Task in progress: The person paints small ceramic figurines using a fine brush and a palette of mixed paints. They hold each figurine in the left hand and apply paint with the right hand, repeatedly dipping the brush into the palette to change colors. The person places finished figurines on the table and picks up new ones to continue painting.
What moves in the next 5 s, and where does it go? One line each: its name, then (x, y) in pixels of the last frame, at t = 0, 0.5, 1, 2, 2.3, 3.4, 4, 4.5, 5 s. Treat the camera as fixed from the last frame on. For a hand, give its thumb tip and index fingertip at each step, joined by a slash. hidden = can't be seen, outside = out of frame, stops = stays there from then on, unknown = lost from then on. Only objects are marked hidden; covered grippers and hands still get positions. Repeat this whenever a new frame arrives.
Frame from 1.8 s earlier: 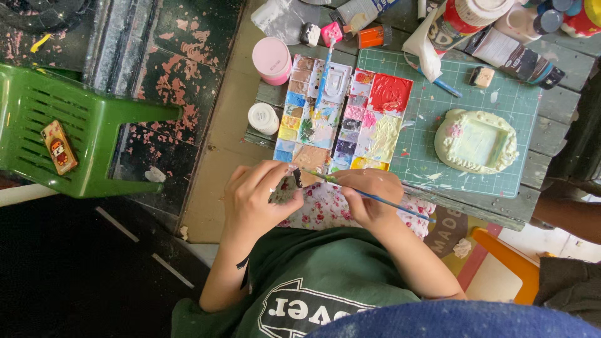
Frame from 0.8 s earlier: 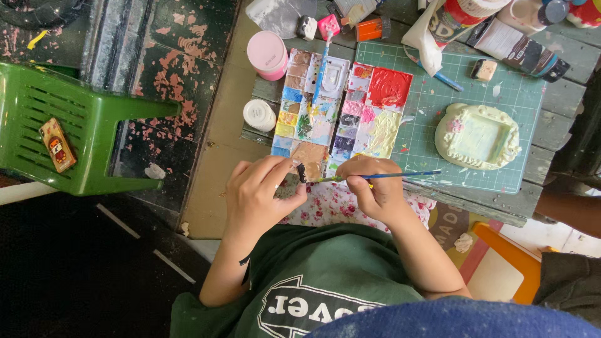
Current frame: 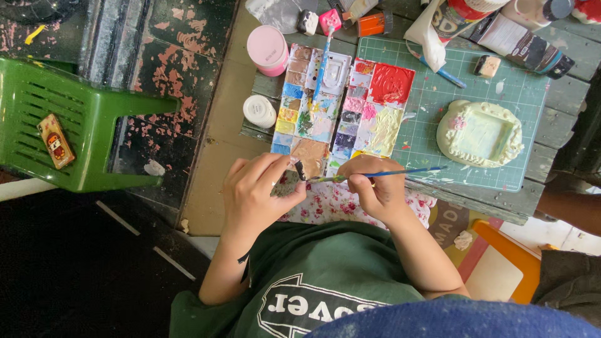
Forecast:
small peach figurine with black base: (303, 169) (303, 166) (264, 157) (302, 162) (331, 166) (335, 169) stops
fine blue paintbrush with green neck: (377, 174) (383, 140) (340, 115) (428, 156) (429, 215) (410, 223) (412, 216) (428, 215) (413, 227)
left hand: (298, 180)/(290, 160) (295, 178)/(284, 157) (263, 171)/(247, 152) (296, 174)/(285, 153) (317, 176)/(312, 158) (324, 180)/(318, 160) stops
right hand: (354, 173)/(351, 176) (373, 138)/(366, 147) (323, 124)/(326, 121) (411, 153)/(415, 151) (401, 195)/(407, 195) (382, 200)/(382, 198) (394, 194)/(386, 191) (408, 197)/(396, 192) (387, 201)/(377, 196)

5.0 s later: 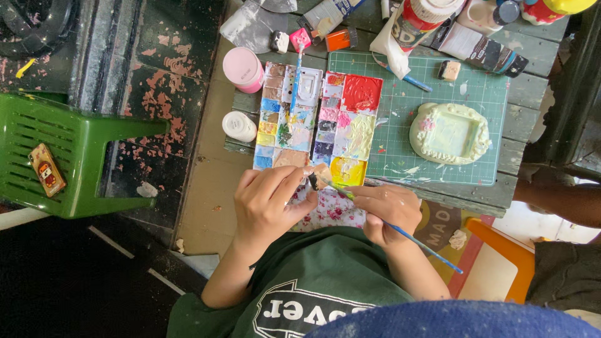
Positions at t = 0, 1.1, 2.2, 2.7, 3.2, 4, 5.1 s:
small peach figurine with black base: (320, 177) (322, 177) (334, 189) (308, 164) (299, 164) (334, 187) (330, 186)
fine blue paintbrush with green neck: (394, 227) (404, 218) (436, 190) outside (506, 71) (426, 181) (426, 214)
left hand: (309, 188)/(301, 173) (305, 183)/(309, 169) (303, 193)/(322, 183) (292, 176)/(296, 161) (284, 171)/(284, 162) (307, 192)/(321, 183) (319, 197)/(313, 177)
right hand: (367, 204)/(359, 200) (385, 206)/(376, 194) (405, 184)/(390, 189) outside unknown

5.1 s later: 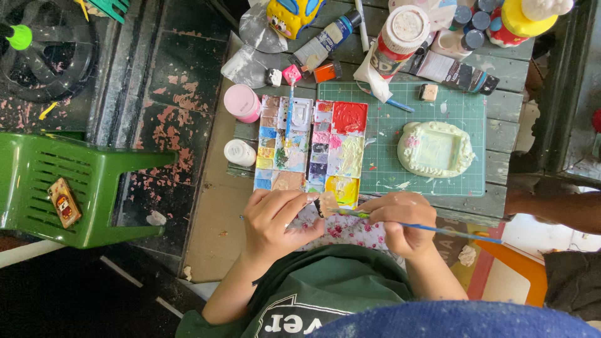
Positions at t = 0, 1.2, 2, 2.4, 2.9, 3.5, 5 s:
fine blue paintbrush with green neck: (419, 226) (424, 205) (411, 225) (405, 224) (415, 210) (438, 199) (421, 237)
right hand: (389, 214)/(381, 214) (391, 200)/(385, 202) (368, 212)/(369, 211) (371, 211)/(369, 209) (381, 197)/(375, 201) (407, 189)/(401, 187) (386, 221)/(384, 219)

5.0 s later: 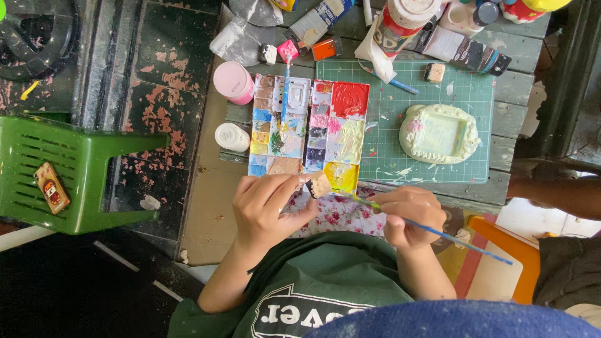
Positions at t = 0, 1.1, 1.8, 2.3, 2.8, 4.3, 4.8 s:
fine blue paintbrush with green neck: (422, 226) (434, 197) (417, 211) (412, 204) (411, 192) (396, 197) (414, 185)
left hand: (311, 196)/(300, 179) (309, 197)/(298, 177) (311, 199)/(300, 184) (311, 197)/(299, 178) (306, 211)/(309, 185) (300, 192)/(319, 193) (304, 193)/(318, 195)
right hand: (385, 210)/(383, 207) (404, 187)/(403, 183) (376, 195)/(380, 194) (371, 192)/(376, 190) (389, 188)/(391, 185) (368, 195)/(372, 189) (377, 181)/(382, 178)

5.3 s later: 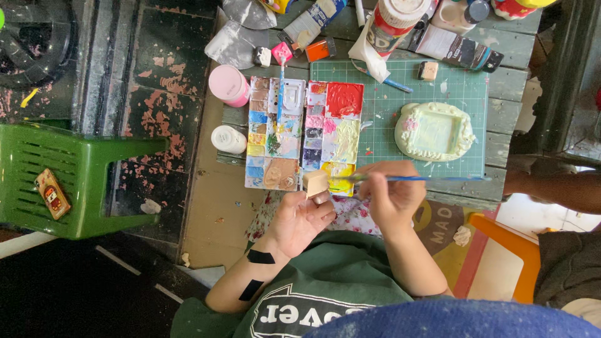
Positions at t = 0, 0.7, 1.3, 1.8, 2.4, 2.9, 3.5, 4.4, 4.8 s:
small peach figurine with black base: (316, 183) (313, 182) (209, 186) (228, 172) (235, 173) (236, 173) (238, 175) (307, 174) (324, 179)
fine blue paintbrush with green neck: (404, 178) (420, 183) (302, 110) (298, 110) (305, 99) (295, 107) (306, 91) (418, 164) (414, 181)
left hand: (303, 194)/(319, 191) (301, 192)/(314, 192) (206, 199)/(217, 192) (223, 184)/(232, 187) (232, 185)/(241, 185) (232, 186)/(237, 193) (234, 187)/(244, 185) (299, 188)/(310, 181) (310, 184)/(312, 174)
right hand: (375, 174)/(376, 174) (390, 175)/(393, 174) (289, 128)/(296, 128) (285, 127)/(294, 127) (288, 117)/(295, 116) (285, 128)/(288, 123) (295, 113)/(300, 107) (392, 154)/(398, 155) (398, 171)/(403, 172)

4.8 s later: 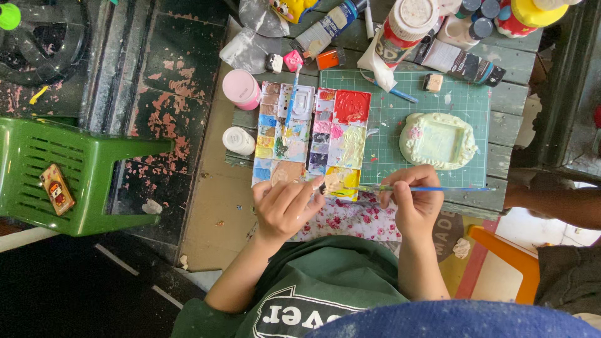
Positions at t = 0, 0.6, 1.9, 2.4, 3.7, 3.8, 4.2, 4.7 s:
small peach figurine with black base: (329, 183) (335, 194) (403, 141) (383, 151) (375, 154) stops
fine blue paintbrush with green neck: (417, 189) (414, 176) (467, 186) (448, 189) (449, 177) (462, 172) (463, 177) (441, 186)
left hand: (315, 188)/(318, 178) (315, 198)/(322, 190) (388, 149)/(396, 130) (368, 160)/(374, 140) (361, 162)/(367, 143) (361, 161)/(367, 143) (358, 160)/(365, 142) (359, 162)/(362, 142)
right hand: (401, 179)/(406, 180) (394, 167)/(394, 170) (444, 175)/(443, 176) (434, 177)/(433, 177) (429, 167)/(430, 167) (434, 164)/(434, 165) (441, 167)/(439, 167) (426, 174)/(427, 175)

